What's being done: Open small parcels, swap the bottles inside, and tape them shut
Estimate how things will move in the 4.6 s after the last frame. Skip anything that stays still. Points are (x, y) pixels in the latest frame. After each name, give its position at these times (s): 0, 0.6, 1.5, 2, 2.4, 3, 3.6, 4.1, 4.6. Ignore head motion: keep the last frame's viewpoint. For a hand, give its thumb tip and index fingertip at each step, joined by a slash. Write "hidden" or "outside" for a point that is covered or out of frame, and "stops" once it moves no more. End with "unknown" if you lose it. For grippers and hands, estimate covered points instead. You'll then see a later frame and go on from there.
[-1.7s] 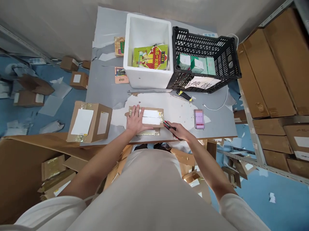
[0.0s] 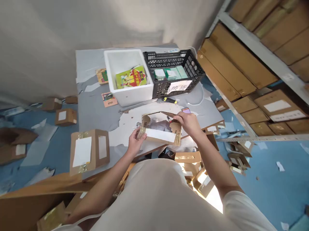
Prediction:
small taped cardboard parcel with white label: (159, 129) (227, 183) hidden hidden hidden hidden hidden hidden hidden
small taped cardboard parcel with white labels: (89, 151) (89, 151) (89, 151) (89, 151) (89, 151) (89, 151) (89, 151) (88, 151) (96, 149)
crumpled white wrapping: hidden (148, 126) (148, 126) (149, 126) (146, 124) (212, 164) hidden hidden hidden
colourful printed plastic wrapper: hidden (175, 115) (175, 115) (170, 114) (183, 116) (216, 183) hidden hidden hidden
left hand: (146, 133)/(142, 127) (209, 162)/(207, 159) (152, 135)/(137, 127) (154, 127)/(143, 122) (145, 126)/(143, 121) (212, 164)/(207, 150) (183, 129)/(178, 125) (97, 162)/(83, 168) (85, 165)/(81, 166)
right hand: (174, 116)/(177, 120) (256, 218)/(251, 207) (188, 134)/(190, 128) (170, 119)/(172, 112) (183, 115)/(182, 114) (223, 192)/(225, 194) (203, 140)/(202, 138) (129, 132)/(124, 126) (101, 133)/(102, 130)

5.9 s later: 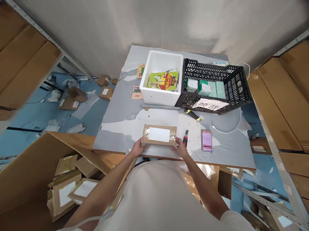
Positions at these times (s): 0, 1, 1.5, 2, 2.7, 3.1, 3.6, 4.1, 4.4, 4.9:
left hand: (149, 145)/(146, 137) (145, 145)/(145, 139) (148, 142)/(147, 141) (147, 133)/(147, 137) (150, 140)/(149, 138) (148, 134)/(147, 137) (143, 145)/(142, 138) (149, 145)/(148, 141) (151, 138)/(147, 136) (151, 134)/(145, 132)
right hand: (171, 147)/(174, 139) (178, 148)/(176, 142) (176, 144)/(176, 140) (179, 134)/(176, 136) (176, 143)/(177, 137) (174, 137)/(174, 140) (177, 147)/(176, 140) (174, 146)/(174, 140) (176, 136)/(175, 140) (180, 144)/(186, 141)

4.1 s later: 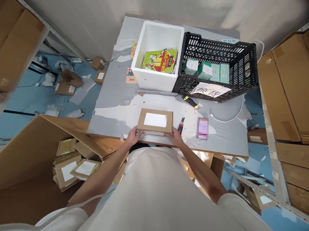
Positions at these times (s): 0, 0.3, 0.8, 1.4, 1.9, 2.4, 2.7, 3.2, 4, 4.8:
red and black utility knife: (181, 127) (181, 127) (181, 128) (156, 115) (145, 115) (174, 119) (188, 119) (186, 126) (181, 119) (179, 125)
left hand: (142, 131)/(142, 127) (144, 124)/(141, 122) (144, 119)/(139, 117) (149, 130)/(152, 124) (150, 129)/(152, 124) (151, 127)/(154, 124) (152, 128)/(153, 124) (159, 129)/(158, 109) (161, 127)/(157, 107) (161, 126)/(156, 107)
right hand: (167, 133)/(168, 127) (170, 123)/(169, 127) (174, 131)/(181, 128) (167, 123)/(162, 115) (160, 120)/(147, 117) (185, 123)/(171, 120) (198, 129)/(189, 120) (185, 133)/(184, 124) (183, 128)/(180, 118) (183, 133)/(179, 122)

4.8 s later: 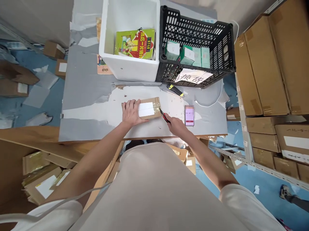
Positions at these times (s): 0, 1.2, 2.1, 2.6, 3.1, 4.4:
small taped cardboard parcel with white labels: (143, 110) (135, 114) (136, 109) stops
red and black utility knife: (166, 118) (151, 112) (162, 110) (164, 116) (160, 116) (159, 121)
left hand: (148, 120)/(140, 100) (128, 121)/(127, 119) (118, 110)/(118, 110) (133, 119)/(130, 99) (137, 122)/(133, 98) (139, 120)/(132, 98)
right hand: (171, 124)/(166, 114) (149, 113)/(152, 112) (160, 110)/(162, 110) (163, 115)/(165, 110) (161, 122)/(162, 111) (162, 127)/(161, 117)

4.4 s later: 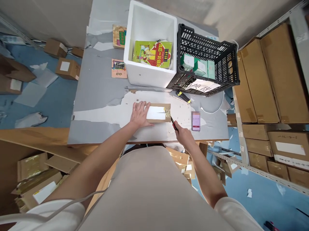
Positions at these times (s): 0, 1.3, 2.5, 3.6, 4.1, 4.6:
red and black utility knife: (175, 126) (175, 116) (175, 108) (151, 112) (154, 111) (159, 112)
left hand: (155, 124)/(149, 103) (141, 119)/(139, 122) (148, 123)/(146, 117) (149, 125)/(149, 120) stops
right hand: (178, 132)/(176, 122) (170, 118)/(172, 119) (173, 113)/(174, 110) (160, 115)/(146, 113) (159, 116)/(145, 113) (160, 115)/(149, 114)

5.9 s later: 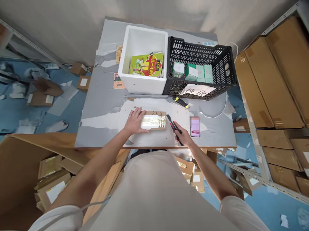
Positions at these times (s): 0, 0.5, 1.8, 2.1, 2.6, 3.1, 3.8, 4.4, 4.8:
red and black utility knife: (174, 129) (174, 129) (169, 131) (168, 120) (165, 122) (162, 138) (173, 115) (173, 129) (172, 127)
left hand: (149, 132)/(145, 113) (149, 130)/(145, 111) (139, 113)/(138, 107) (132, 120)/(133, 119) (141, 132)/(139, 130) (145, 109)/(146, 103) (135, 127)/(130, 120) (149, 132)/(144, 113) (149, 132)/(144, 113)
right hand: (175, 131)/(175, 122) (175, 131)/(174, 122) (168, 131)/(169, 130) (166, 119)/(167, 118) (163, 124)/(164, 122) (161, 137)/(160, 136) (169, 118)/(170, 116) (172, 132)/(172, 121) (172, 132)/(172, 120)

